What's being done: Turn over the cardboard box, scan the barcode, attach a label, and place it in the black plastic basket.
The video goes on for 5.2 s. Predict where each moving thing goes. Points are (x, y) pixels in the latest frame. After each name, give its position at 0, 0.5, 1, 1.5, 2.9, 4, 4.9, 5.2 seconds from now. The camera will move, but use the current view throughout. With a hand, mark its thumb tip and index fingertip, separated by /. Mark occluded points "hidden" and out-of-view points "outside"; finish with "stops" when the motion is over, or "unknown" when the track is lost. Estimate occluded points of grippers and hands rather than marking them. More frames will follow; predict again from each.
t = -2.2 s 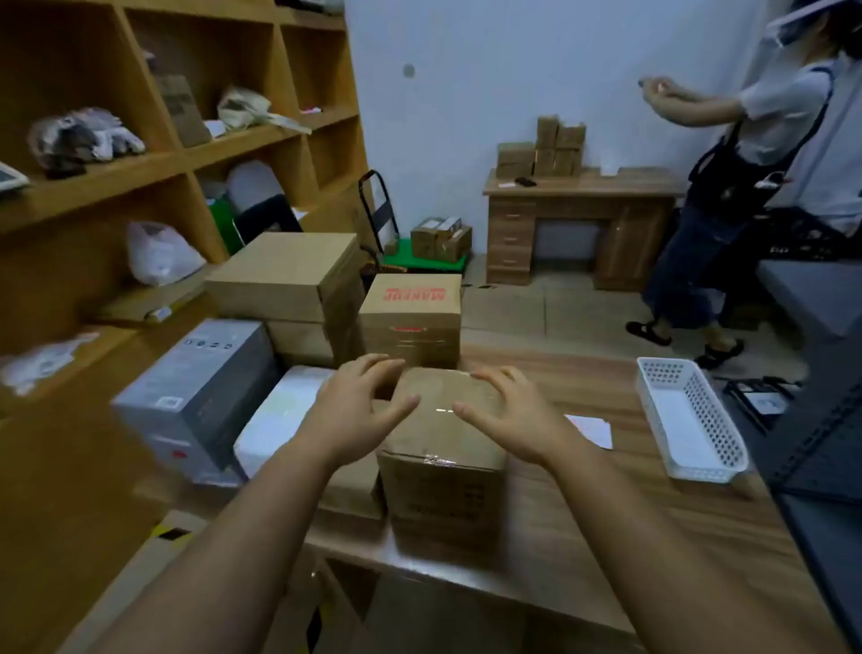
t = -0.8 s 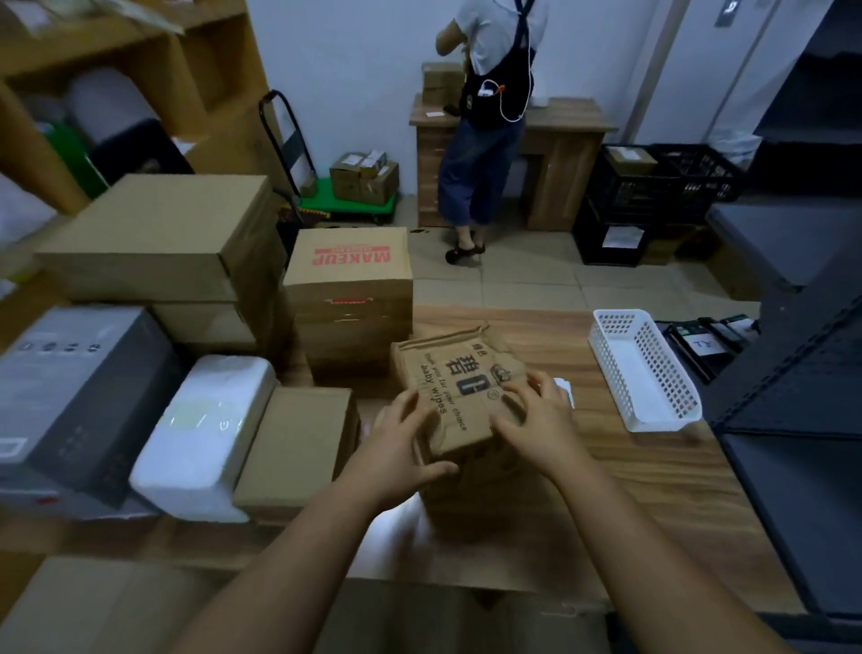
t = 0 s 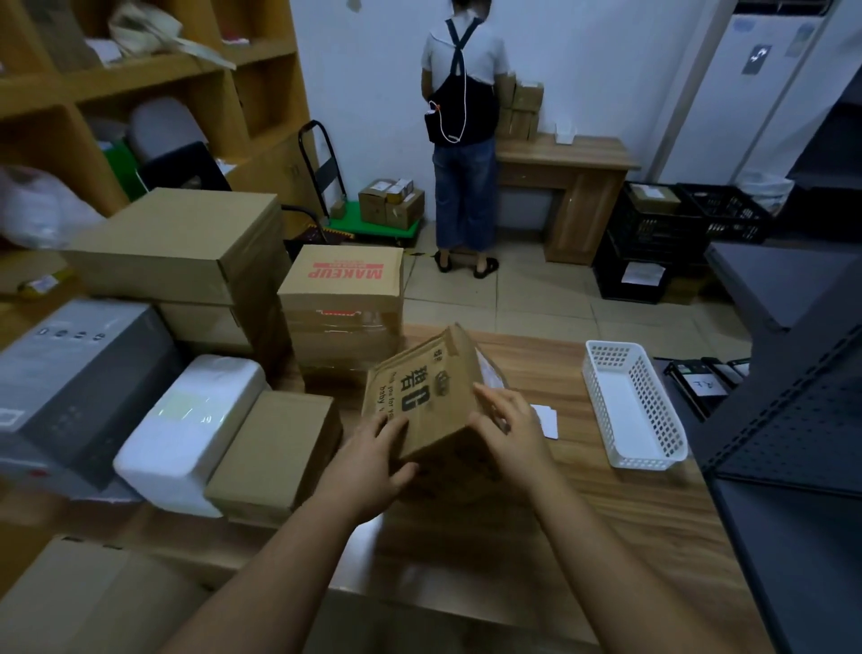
taped cardboard box with shipping label: (438, 411) (399, 410) (428, 408) (433, 415) (423, 425) (429, 407) stops
black handheld barcode scanner: hidden (566, 516) (566, 518) (567, 519) (512, 440) (569, 432) (614, 453) (607, 441)
left hand: (416, 461)/(404, 405) (392, 462)/(379, 413) (422, 455)/(410, 407) (440, 454)/(427, 430) (412, 446)/(401, 410) (403, 446)/(405, 410) (396, 483)/(403, 436) (390, 479)/(404, 435)
right hand: (468, 411)/(470, 382) (438, 441)/(445, 414) (481, 444)/(489, 419) (543, 540)/(564, 499) (496, 447)/(496, 429) (529, 429)/(536, 433) (571, 452)/(569, 450) (568, 435)/(572, 440)

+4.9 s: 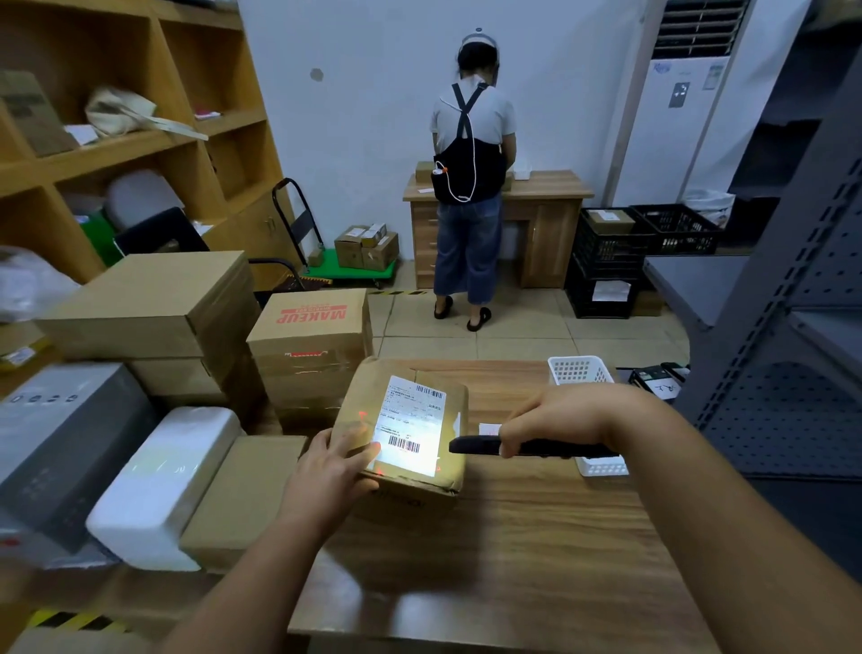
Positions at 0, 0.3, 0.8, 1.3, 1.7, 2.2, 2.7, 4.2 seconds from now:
black handheld barcode scanner: (532, 446) (528, 436) (530, 409) (496, 443) (520, 501) (540, 528) stops
white sticker label with red characters: (501, 437) (501, 437) (501, 437) (501, 437) (501, 437) (501, 437) (502, 439) (465, 327)
left hand: (366, 509)/(369, 463) (360, 506)/(370, 461) (361, 505)/(366, 462) (371, 481)/(367, 447) (392, 466)/(373, 444) (424, 413)/(411, 387) (430, 408)/(423, 382) (451, 329)/(442, 306)
right hand: (494, 450)/(506, 452) (492, 435)/(509, 443) (496, 404)/(518, 412) (487, 459)/(484, 415) (507, 521)/(520, 478) (507, 464)/(526, 448) (505, 445)/(516, 427) (494, 335)/(487, 328)

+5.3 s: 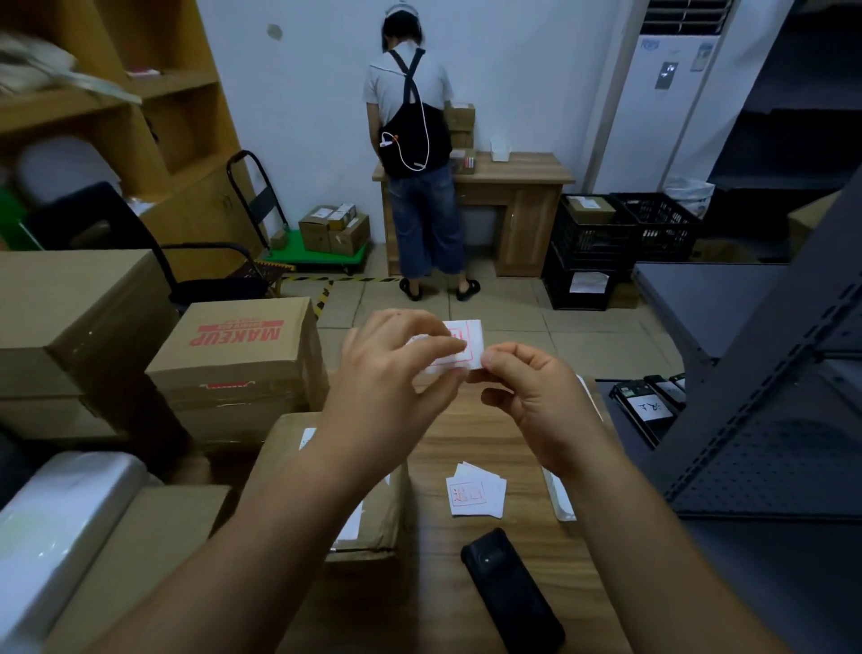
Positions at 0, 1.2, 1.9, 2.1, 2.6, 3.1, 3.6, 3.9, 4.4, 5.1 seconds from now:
white sticker label with red characters: (451, 345) (484, 371) (459, 368) (462, 367) (501, 364) (529, 372) (547, 389) (519, 400) (499, 407) (395, 392)
label backing paper: hidden hidden hidden hidden hidden (543, 368) (555, 383) (585, 434) (559, 439) hidden
left hand: (461, 365)/(457, 345) (501, 374)/(503, 360) (471, 369)/(480, 357) (474, 370)/(484, 357) (501, 377)/(509, 363) (519, 362)/(529, 364) (545, 377)/(555, 383) (496, 384)/(503, 387) (480, 393)/(484, 396) (393, 420)/(376, 392)
right hand: (484, 358)/(473, 360) (507, 370)/(507, 373) (489, 369)/(475, 371) (493, 369)/(477, 370) (510, 372)/(502, 377) (548, 378)/(545, 388) (563, 387)/(554, 392) (597, 439)/(595, 439) (603, 426)/(596, 420) (411, 389)/(410, 385)

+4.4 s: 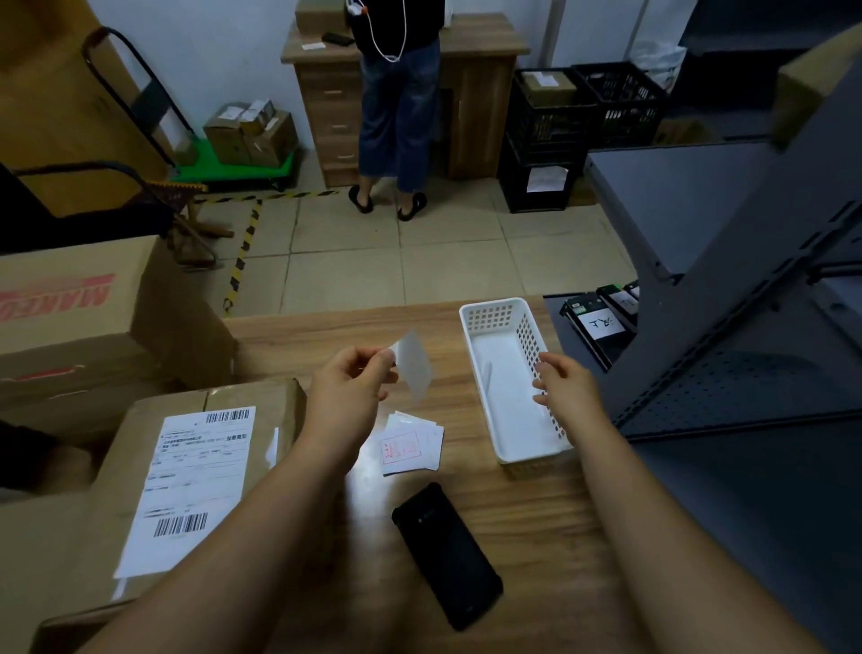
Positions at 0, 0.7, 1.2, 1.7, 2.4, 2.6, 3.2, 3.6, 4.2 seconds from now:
white sticker label with red characters: (411, 365) (244, 377) (221, 390) (129, 489) (85, 501) (100, 486) (117, 481) (126, 483) (106, 487)
left hand: (384, 352)/(389, 355) (238, 421)/(216, 380) (81, 457)/(84, 440) (49, 490)/(75, 492) (41, 496)/(50, 506) (62, 483)/(65, 492) (85, 477)/(86, 490) (96, 481)/(99, 493) (89, 527)/(126, 482)
right hand: (545, 364)/(538, 355) (273, 367)/(268, 364) (241, 381)/(231, 380) (161, 471)/(149, 459) (111, 478)/(120, 475) (121, 470)/(138, 451) (139, 461)/(147, 450) (143, 461)/(171, 440) (103, 515)/(151, 462)

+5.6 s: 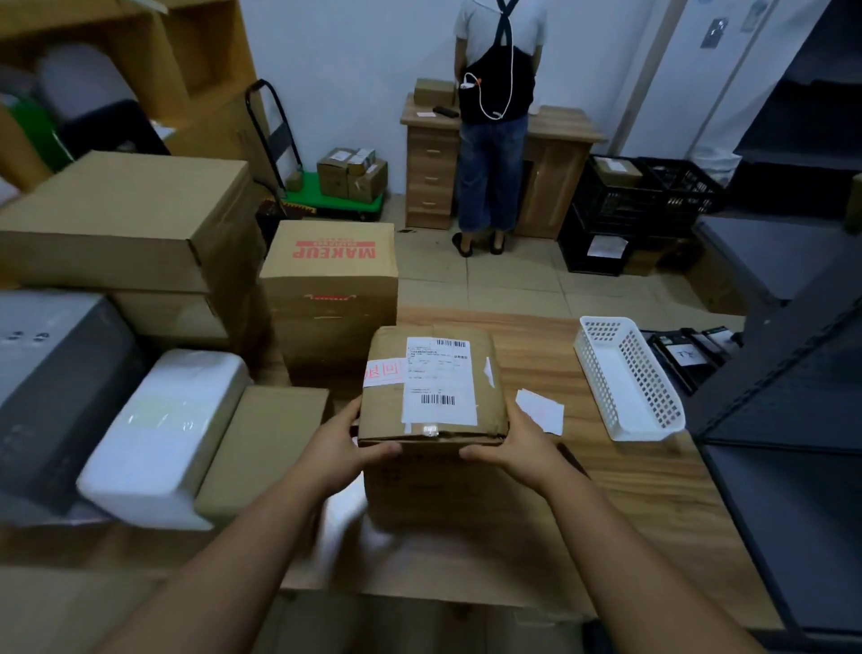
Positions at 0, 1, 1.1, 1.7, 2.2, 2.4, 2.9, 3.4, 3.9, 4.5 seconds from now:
right hand: (460, 456)/(481, 400) outside unknown

